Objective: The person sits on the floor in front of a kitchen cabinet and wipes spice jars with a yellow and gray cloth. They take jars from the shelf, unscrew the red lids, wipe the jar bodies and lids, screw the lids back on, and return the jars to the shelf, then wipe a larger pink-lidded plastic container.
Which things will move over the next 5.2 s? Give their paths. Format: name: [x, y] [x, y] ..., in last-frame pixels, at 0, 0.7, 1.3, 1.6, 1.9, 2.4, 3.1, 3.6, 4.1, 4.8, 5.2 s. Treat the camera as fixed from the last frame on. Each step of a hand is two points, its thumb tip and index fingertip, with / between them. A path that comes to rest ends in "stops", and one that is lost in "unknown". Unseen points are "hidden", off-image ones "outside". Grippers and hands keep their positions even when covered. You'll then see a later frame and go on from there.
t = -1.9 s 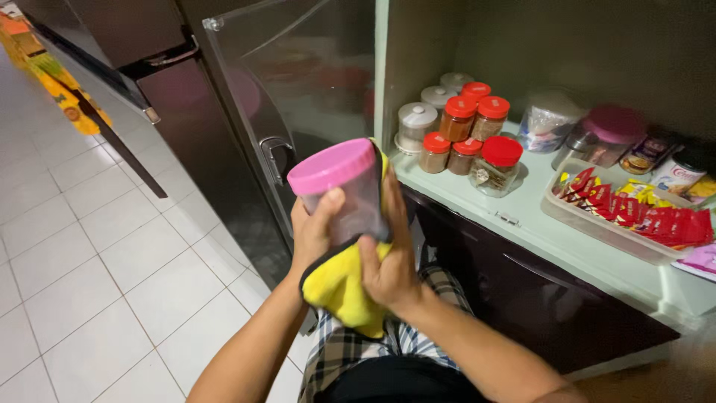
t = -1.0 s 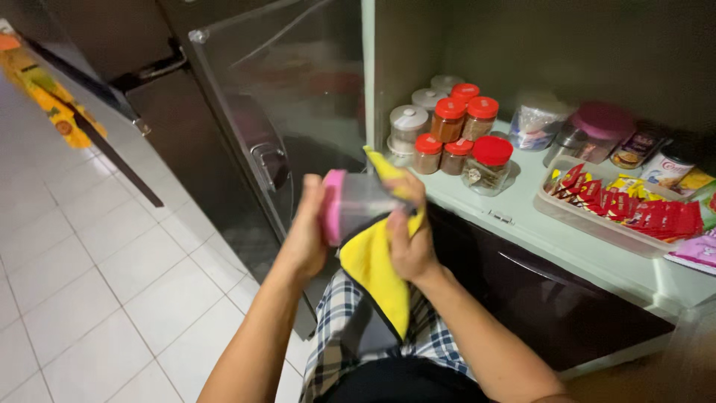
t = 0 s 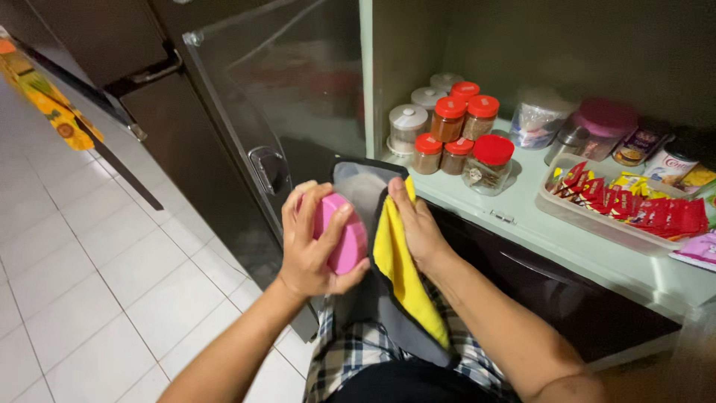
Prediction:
clear plastic container: [362, 201] [344, 220] [335, 267] [352, 227] [352, 231] [352, 235] [353, 240] [328, 262] [333, 263] [338, 265] [352, 277]
pink plastic lid: [340, 233] [311, 215] [310, 230] [309, 237] [318, 240] [338, 228] [316, 222] [331, 225] [333, 214] [334, 240] [351, 235]
yellow and gray cloth: [392, 263] [365, 280] [343, 242] [365, 283] [373, 291] [374, 300] [367, 279] [348, 335] [327, 338] stops
left hand: [372, 259]/[353, 205] [304, 216]/[314, 183] [308, 251]/[317, 195] [335, 272]/[298, 189] [336, 275]/[332, 206] [367, 263]/[313, 207] [324, 231]/[343, 222] [354, 261]/[311, 201] [355, 241]/[303, 196] [358, 284]/[335, 220] [346, 310]/[352, 231]
right hand: [395, 182]/[382, 202] [358, 239]/[370, 192] [361, 274]/[345, 246] [382, 181]/[328, 190] [371, 207]/[334, 220] [373, 220]/[346, 233] [387, 239]/[370, 212] [356, 319]/[354, 316] [316, 239]/[325, 178] [338, 272]/[303, 222] [371, 268]/[314, 211]

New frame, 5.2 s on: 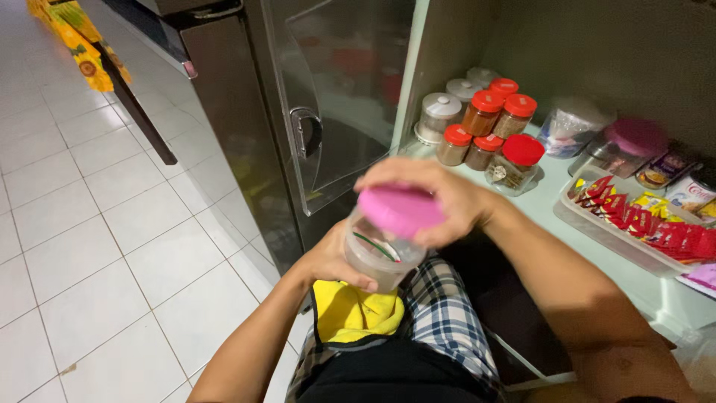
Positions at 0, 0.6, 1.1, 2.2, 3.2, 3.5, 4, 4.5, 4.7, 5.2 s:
clear plastic container: [381, 254] [355, 216] [359, 226] [379, 263] [393, 245] [379, 259] [389, 227] [398, 213] [401, 226] [396, 183]
pink plastic lid: [402, 209] [430, 170] [439, 189] [401, 227] [416, 215] [396, 219] [404, 201] [405, 180] [411, 188] [395, 138]
left hand: [374, 285]/[386, 209] [365, 260]/[349, 181] [364, 264]/[354, 186] [385, 289]/[390, 212] [398, 268]/[400, 200] [367, 267]/[399, 211] [414, 247]/[399, 173] [420, 233]/[401, 175] [406, 236]/[407, 183] [391, 193]/[403, 162]
right hand: [419, 245]/[365, 180] [435, 196]/[425, 134] [440, 208]/[430, 149] [420, 277]/[367, 193] [386, 201]/[381, 147] [414, 267]/[360, 192] [403, 231]/[379, 168] [403, 208]/[378, 157] [414, 211]/[376, 165] [433, 155]/[396, 159]

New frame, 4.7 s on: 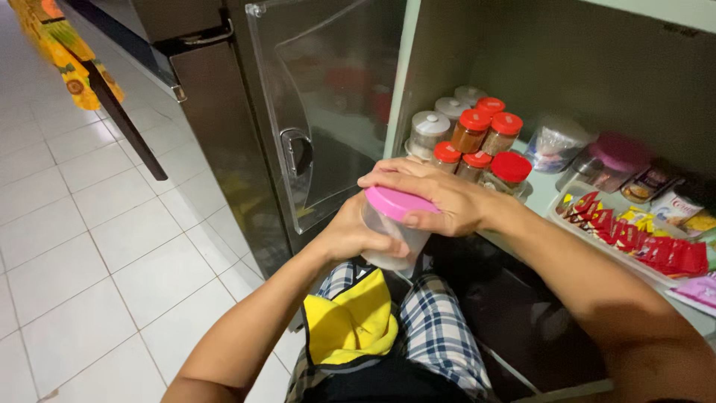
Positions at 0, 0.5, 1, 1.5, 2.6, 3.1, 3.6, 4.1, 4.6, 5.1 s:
clear plastic container: [394, 238] [388, 196] [364, 197] [336, 197] [392, 192] [391, 226] [383, 236] [363, 238] [360, 236] [357, 234]
pink plastic lid: [402, 201] [387, 153] [357, 153] [321, 160] [376, 158] [397, 184] [393, 218] [385, 211] [375, 203] [377, 237]
yellow and gray cloth: [350, 320] [350, 320] [349, 324] [434, 238] [454, 237] [423, 283] [446, 277] [448, 225] [454, 231] [432, 224]
left hand: [399, 249]/[400, 196] [384, 207]/[396, 175] [345, 203]/[364, 165] [322, 202]/[334, 176] [406, 194]/[347, 151] [417, 231]/[356, 156] [409, 255]/[390, 189] [389, 258]/[383, 194] [379, 246]/[367, 179] [376, 258]/[361, 193]
right hand: [405, 225]/[367, 180] [424, 168]/[389, 172] [344, 311]/[342, 305] [468, 205]/[443, 187] [434, 187]/[446, 156] [412, 203]/[386, 211] [422, 220]/[413, 214] [418, 246]/[392, 224] [408, 251]/[398, 214] [404, 244]/[401, 200]

